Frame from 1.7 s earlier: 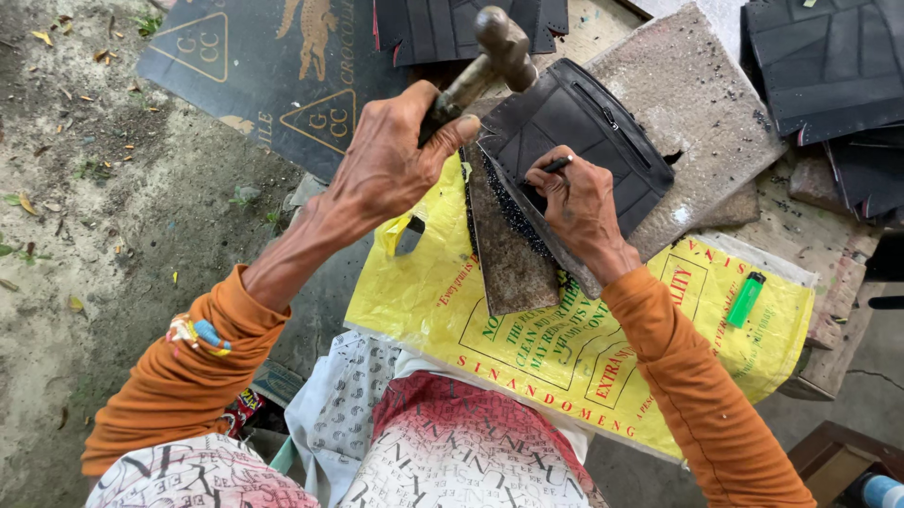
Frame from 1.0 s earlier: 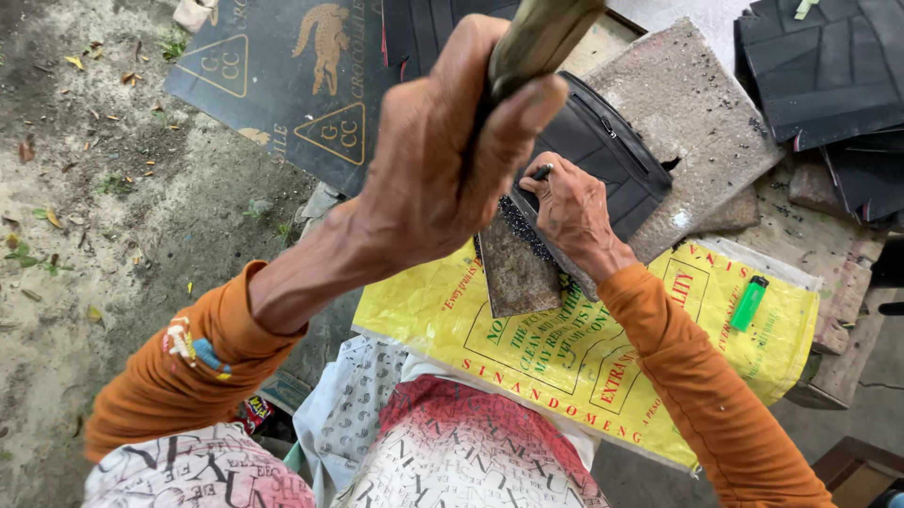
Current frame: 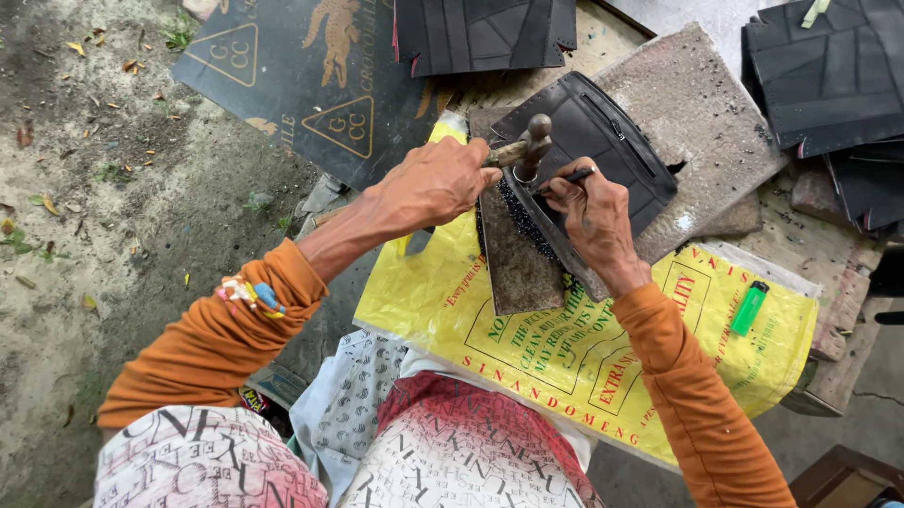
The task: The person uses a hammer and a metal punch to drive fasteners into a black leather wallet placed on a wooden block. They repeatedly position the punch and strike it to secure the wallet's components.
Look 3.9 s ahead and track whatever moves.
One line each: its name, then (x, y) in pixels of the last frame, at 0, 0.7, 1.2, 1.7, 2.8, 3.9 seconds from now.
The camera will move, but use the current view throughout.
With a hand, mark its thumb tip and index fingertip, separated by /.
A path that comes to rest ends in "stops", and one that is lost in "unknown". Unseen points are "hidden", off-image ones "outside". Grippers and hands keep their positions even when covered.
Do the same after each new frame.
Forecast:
ball-peen hammer with wooden handle: (501, 155) (530, 143) (604, 37) (527, 136) (597, 79) (498, 146)
left hand: (500, 172)/(467, 169) (520, 175)/(494, 165) (591, 110)/(561, 84) (524, 167)/(482, 159) (596, 132)/(569, 113) (494, 166)/(461, 162)

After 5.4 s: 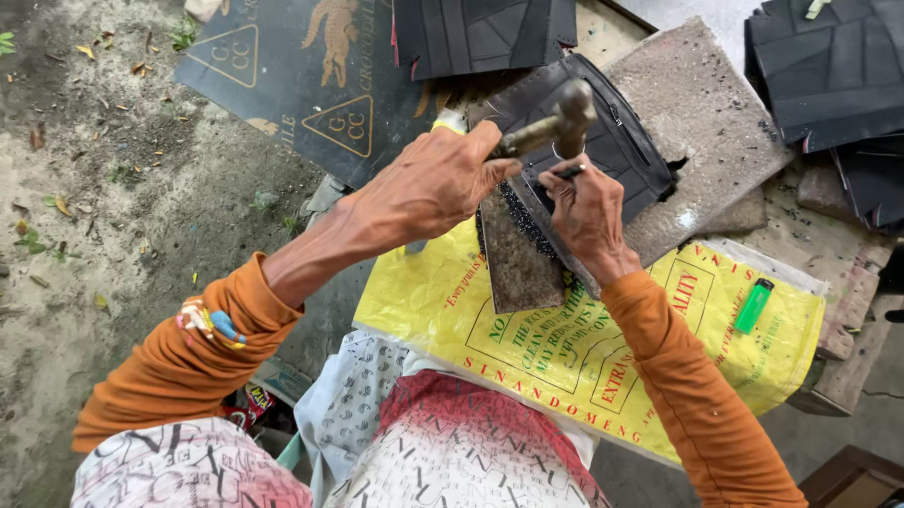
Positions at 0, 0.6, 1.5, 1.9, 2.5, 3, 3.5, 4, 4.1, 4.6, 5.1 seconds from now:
ball-peen hammer with wooden handle: (523, 138) (522, 142) (500, 160) (502, 166) (528, 134) (604, 42) (530, 146) (539, 150) (553, 147) (554, 178) (528, 157)
slim dark metal punch: (562, 175) (568, 178) (559, 180) (576, 184) (570, 182) (565, 181) (582, 184) (577, 188) (572, 190) (577, 199) (587, 190)
left hand: (512, 174)/(477, 169) (518, 169)/(479, 159) (498, 183)/(461, 181) (498, 183)/(464, 183) (524, 161)/(486, 159) (579, 106)/(556, 94) (519, 175)/(481, 169) (530, 180)/(491, 169) (548, 173)/(510, 159) (543, 193)/(507, 184) (519, 184)/(483, 174)
right hand: (545, 174)/(554, 181) (556, 174)/(561, 183) (548, 177)/(555, 176) (568, 179)/(567, 188) (560, 179)/(565, 189) (552, 183)/(561, 186) (568, 181)/(572, 191) (567, 184)/(566, 194) (558, 189)/(566, 195) (563, 193)/(567, 188) (581, 191)/(583, 198)

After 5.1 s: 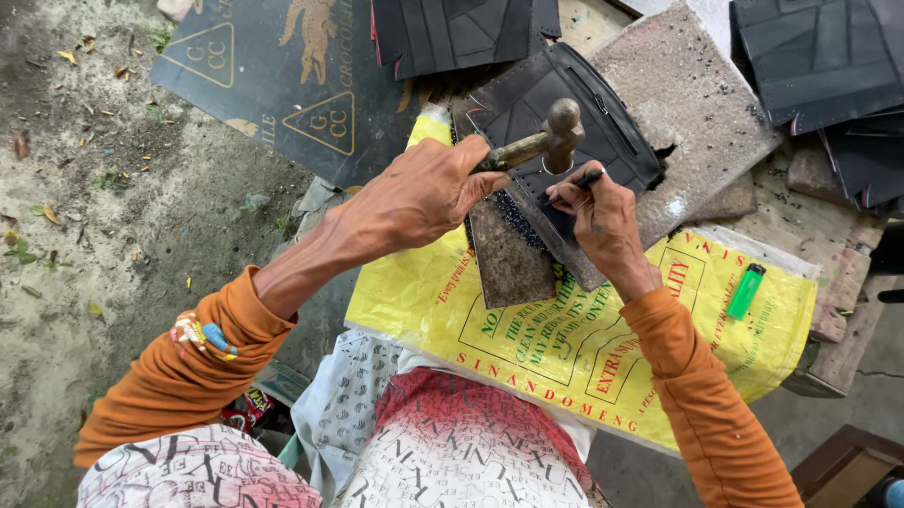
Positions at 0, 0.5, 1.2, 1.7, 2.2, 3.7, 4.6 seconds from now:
ball-peen hammer with wooden handle: (513, 152) (547, 140) (578, 136) (476, 146) (483, 153) (477, 154) (501, 144)
slim dark metal punch: (576, 183) (567, 188) (563, 191) (581, 181) (615, 159) (566, 195) (560, 190)
black leather wallet panel with zipper: (564, 134) (564, 134) (564, 134) (559, 128) (541, 115) (547, 111) (547, 111)
left hand: (504, 180)/(468, 171) (533, 172)/(505, 160) (578, 162)/(553, 155) (477, 174)/(444, 180) (480, 176)/(450, 169) (472, 178)/(446, 165) (491, 173)/(469, 166)
right hand: (570, 185)/(572, 191) (556, 188)/(564, 192) (551, 192)/(554, 186) (577, 170)/(573, 180) (605, 137)/(597, 147) (559, 189)/(557, 196) (550, 186)/(549, 194)

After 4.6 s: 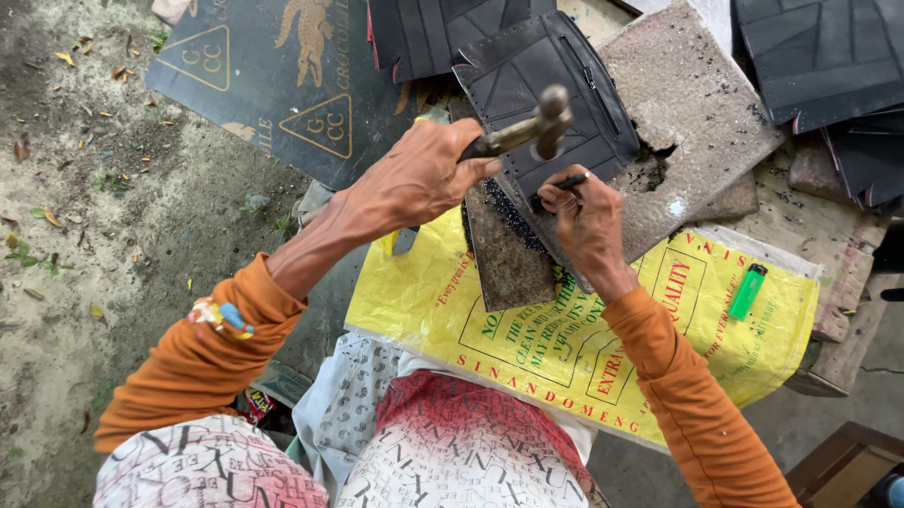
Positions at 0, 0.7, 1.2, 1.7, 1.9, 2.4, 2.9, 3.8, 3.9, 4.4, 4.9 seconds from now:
ball-peen hammer with wooden handle: (501, 140) (571, 143) (537, 152) (491, 153) (493, 155) (484, 143) (476, 115) (468, 125) (472, 127) (492, 130) (529, 118)
slim dark metal punch: (561, 186) (558, 187) (553, 186) (739, 223) (735, 235) (745, 220) (568, 172) (555, 168) (554, 166) stops
left hand: (491, 169)/(469, 163) (562, 165)/(518, 166) (518, 180)/(486, 178) (479, 179)/(450, 173) (483, 180)/(451, 174) (477, 165)/(441, 165) (465, 145)/(433, 150) (462, 151)/(427, 150) (464, 155)/(427, 153) (483, 156)/(447, 153) (517, 153)/(485, 137)
right hand: (552, 182)/(550, 190) (546, 179)/(553, 190) (541, 187)/(545, 192) (751, 212)/(739, 219) (744, 225)/(726, 228) (756, 209)/(734, 212) (560, 163)/(560, 172) (541, 164)/(542, 173) (541, 165)/(544, 175) (537, 156)/(537, 169) (536, 161)/(540, 168)

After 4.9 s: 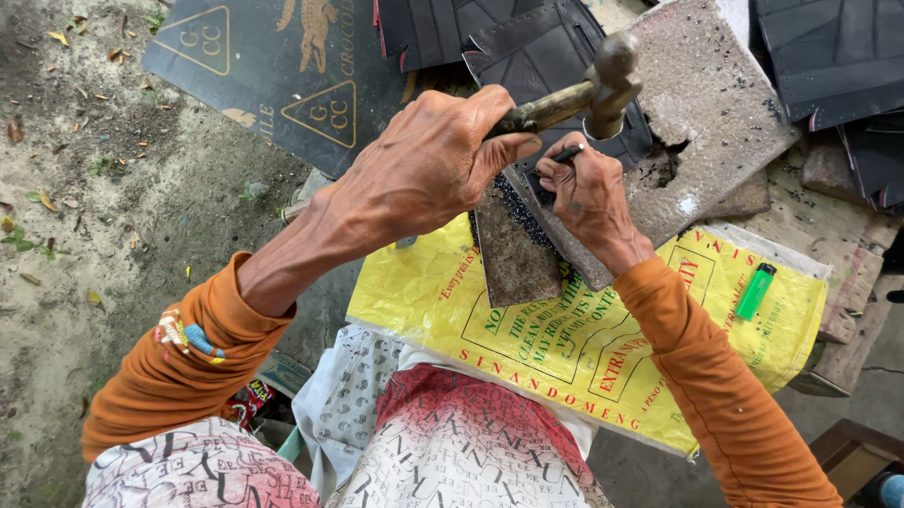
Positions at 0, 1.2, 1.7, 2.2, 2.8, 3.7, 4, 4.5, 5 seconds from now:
ball-peen hammer with wooden handle: (544, 110) (529, 132) (485, 135) (481, 135) (532, 98) (490, 150) (499, 140) (505, 111) (518, 154)
slim dark metal punch: (561, 157) (546, 161) (573, 163) (567, 165) (555, 162) (575, 166) (567, 159) (561, 160) (632, 186)
left hand: (531, 147)/(497, 130) (516, 159)/(483, 154) (474, 161)/(444, 156) (473, 160)/(441, 157) (518, 140)/(488, 136) (486, 169)/(453, 167) (495, 166)/(461, 163) (503, 141)/(459, 151) (513, 177)/(477, 162)
right hand: (546, 156)/(550, 162) (544, 159)/(545, 160) (564, 160)/(564, 171) (557, 163)/(557, 174) (542, 164)/(552, 169) (558, 160)/(564, 173) (558, 156)/(557, 164) (544, 160)/(552, 168) (536, 165)/(538, 156)

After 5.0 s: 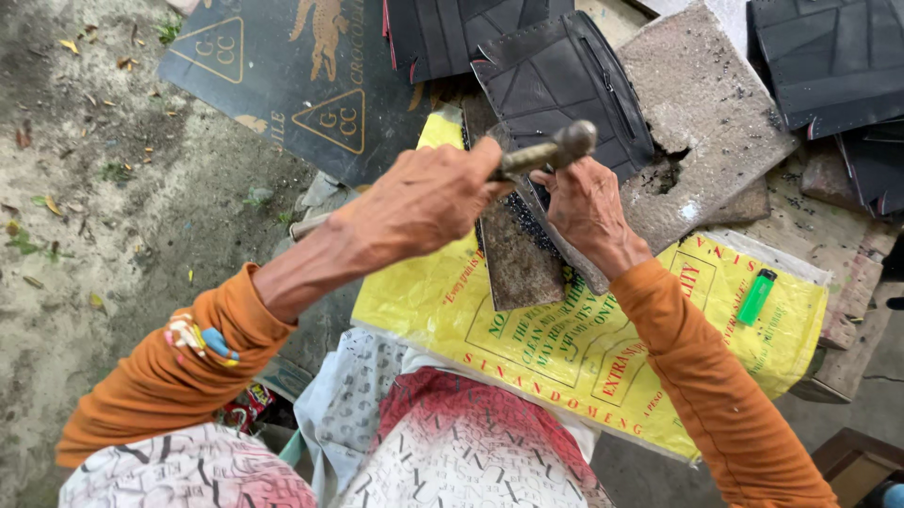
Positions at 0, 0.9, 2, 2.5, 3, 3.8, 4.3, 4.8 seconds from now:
ball-peen hammer with wooden handle: (524, 159) (524, 61) (564, 68) (573, 70) (584, 70) (453, 85) (522, 115) (565, 54)
slim dark metal punch: (635, 194) (755, 241) (630, 185) (643, 176) (567, 164) (553, 158) (541, 158) (541, 155)
black leather wallet panel with zipper: (564, 106) (604, 136) (607, 146) (607, 147) (611, 140) (600, 153) stops
left hand: (519, 182)/(484, 167) (541, 95)/(531, 77) (563, 128)/(564, 83) (555, 129)/(552, 89) (550, 122)/(557, 75) (466, 119)/(431, 120) (511, 159)/(485, 145) (557, 108)/(530, 101)
right hand: (540, 171)/(543, 163) (752, 231)/(743, 236) (628, 175)/(619, 180) (636, 166)/(632, 170) (555, 158)/(552, 162) (539, 155)/(541, 163) (526, 157)/(537, 165) (530, 157)/(534, 152)

